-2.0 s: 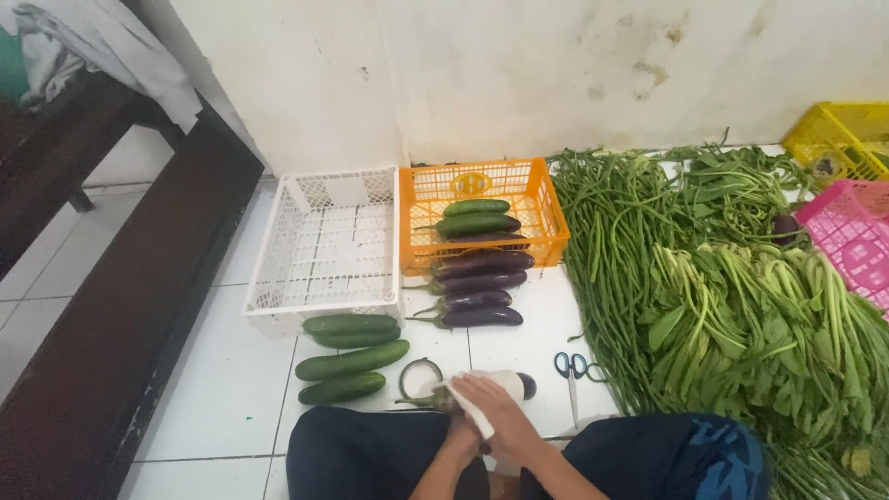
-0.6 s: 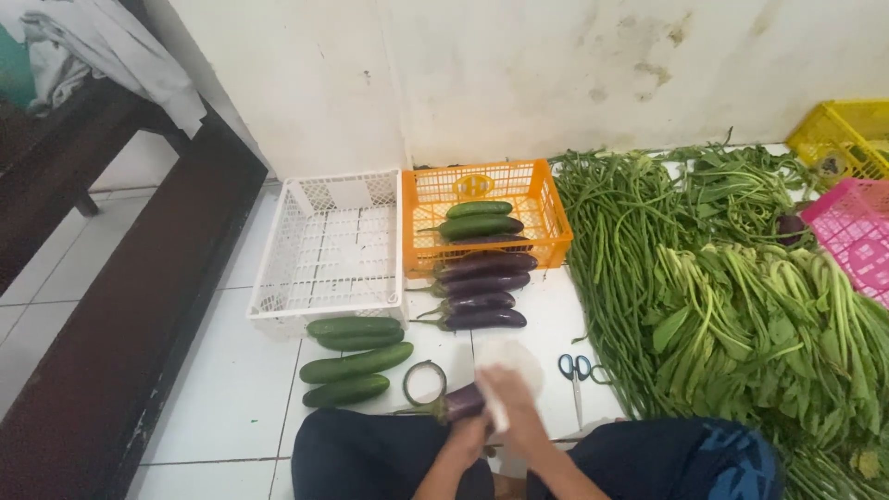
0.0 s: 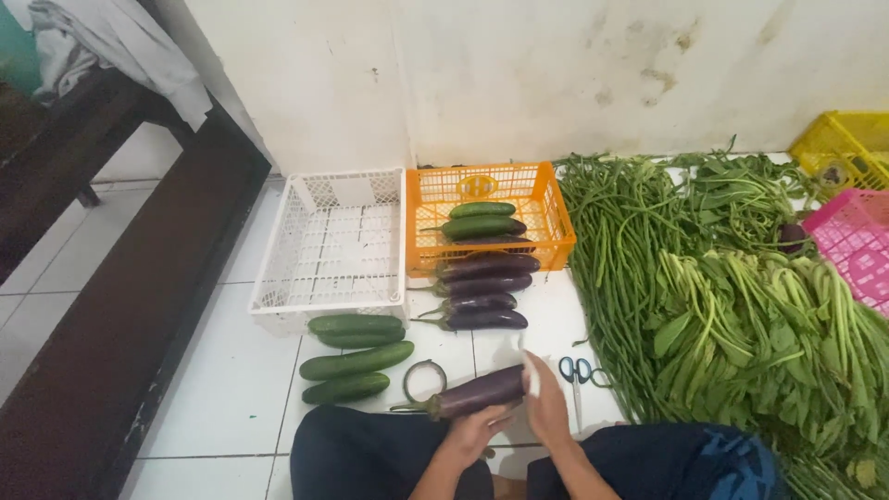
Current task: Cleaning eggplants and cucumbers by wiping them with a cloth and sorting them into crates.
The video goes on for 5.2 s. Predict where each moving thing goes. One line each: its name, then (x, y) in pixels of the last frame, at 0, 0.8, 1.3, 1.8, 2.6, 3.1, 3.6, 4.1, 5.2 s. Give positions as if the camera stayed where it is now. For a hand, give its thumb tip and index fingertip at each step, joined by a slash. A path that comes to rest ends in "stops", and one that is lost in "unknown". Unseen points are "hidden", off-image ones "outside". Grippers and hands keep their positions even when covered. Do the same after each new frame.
white wiping cloth: (529, 372) (525, 373) (536, 373) (494, 401) (510, 372) (503, 383) (495, 387) (482, 400) (489, 390)
left hand: (498, 411)/(506, 397) (496, 410)/(501, 396) (502, 414)/(494, 389) (497, 416)/(498, 408) (496, 417)/(492, 383) (491, 413)/(490, 399) (480, 402)/(486, 405) (483, 408)/(486, 397) (490, 418)/(484, 391)
right hand: (527, 376)/(525, 355) (538, 400)/(519, 356) (541, 377)/(526, 359) (480, 420)/(464, 392) (529, 394)/(521, 361) (515, 402)/(499, 367) (495, 419)/(477, 369) (471, 435)/(454, 396) (480, 424)/(467, 384)

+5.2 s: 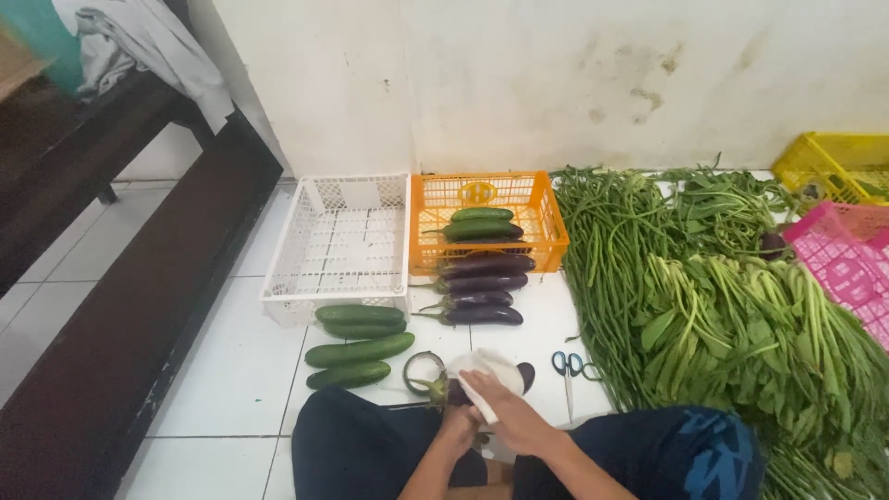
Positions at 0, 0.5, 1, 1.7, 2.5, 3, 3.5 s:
long purple eggplant: (482, 387) (472, 385) (463, 395) (468, 389) (488, 383) (471, 390) (464, 387)
white wiping cloth: (485, 381) (479, 376) (489, 369) (504, 374) (531, 393) (501, 377) (502, 373)
left hand: (485, 412)/(480, 388) (478, 407)/(485, 402) (475, 410)/(480, 408) (482, 404)/(483, 390) (498, 410)/(486, 375) (491, 408)/(483, 375) (485, 402)/(474, 376)
right hand: (476, 413)/(464, 375) (468, 412)/(454, 375) (490, 413)/(466, 370) (507, 389)/(488, 356) (540, 355)/(530, 360) (504, 389)/(492, 361) (497, 387)/(488, 358)

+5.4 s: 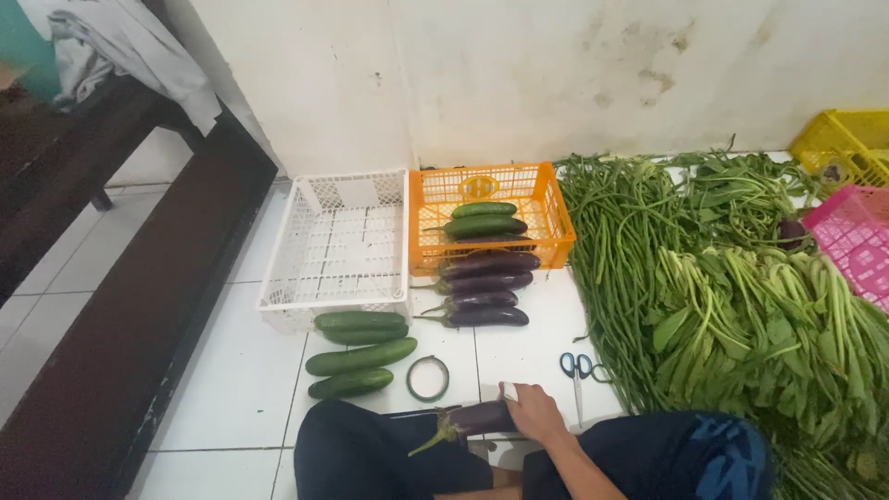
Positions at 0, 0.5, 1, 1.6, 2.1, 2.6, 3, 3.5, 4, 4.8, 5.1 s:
long purple eggplant: (482, 418) (482, 419) (488, 407) (477, 407) (469, 396) (471, 401) (452, 351) (500, 405) (491, 388) (492, 391) (477, 386)
white wiping cloth: (510, 393) (510, 393) (516, 386) (501, 393) (502, 384) (504, 382) (489, 347) (498, 393) (499, 387) (499, 389) (505, 380)
right hand: (505, 396)/(507, 393) (506, 396)/(507, 391) (511, 384)/(517, 392) (500, 403)/(491, 378) (503, 408)/(494, 367) (498, 393)/(500, 366) (472, 367)/(477, 340) (501, 399)/(486, 384) (505, 392)/(501, 375) (482, 409)/(485, 373) (507, 383)/(497, 366)

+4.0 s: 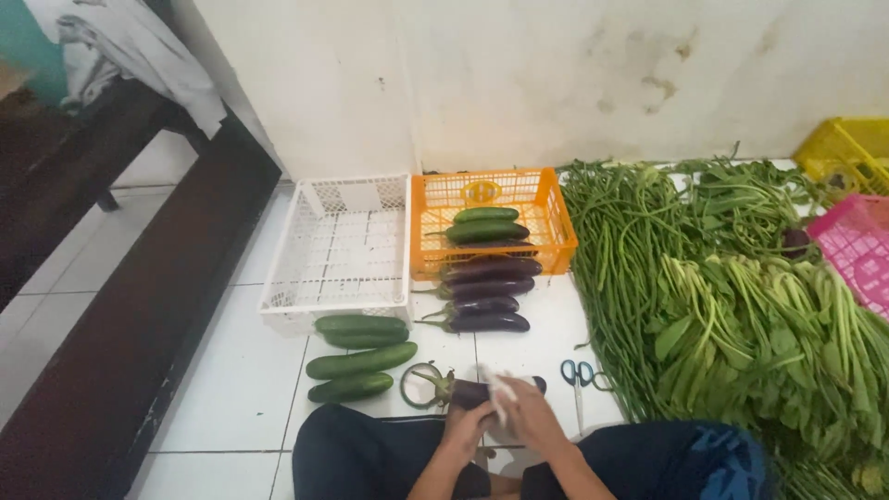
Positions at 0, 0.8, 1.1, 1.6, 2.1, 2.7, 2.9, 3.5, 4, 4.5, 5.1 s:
white wiping cloth: (496, 392) (496, 394) (501, 384) (501, 384) (500, 385) (512, 369) (506, 384) (503, 379) (534, 366) (525, 366) (529, 354)
right hand: (501, 396)/(498, 380) (479, 414)/(482, 378) (504, 387)/(494, 371) (513, 402)/(496, 367) (505, 404)/(492, 371) (515, 400)/(507, 357) (492, 409)/(488, 373) (495, 413)/(484, 374) (534, 375)/(536, 354) (539, 394)/(533, 356) (535, 371)/(544, 349)

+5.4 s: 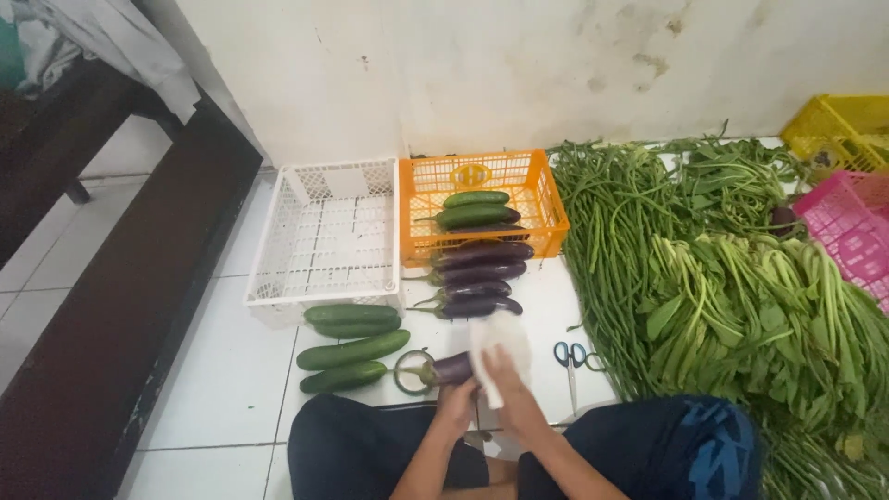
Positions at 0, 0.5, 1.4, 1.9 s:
long purple eggplant: (465, 365) (477, 367) (487, 380) (491, 380)
white wiping cloth: (496, 351) (525, 347) (484, 382) (484, 375)
left hand: (476, 378)/(481, 375) (486, 382)/(486, 365) (495, 386)/(489, 373) (488, 388)/(484, 374)
right hand: (493, 401)/(484, 355) (525, 353)/(528, 338) (470, 405)/(457, 371) (470, 408)/(460, 372)

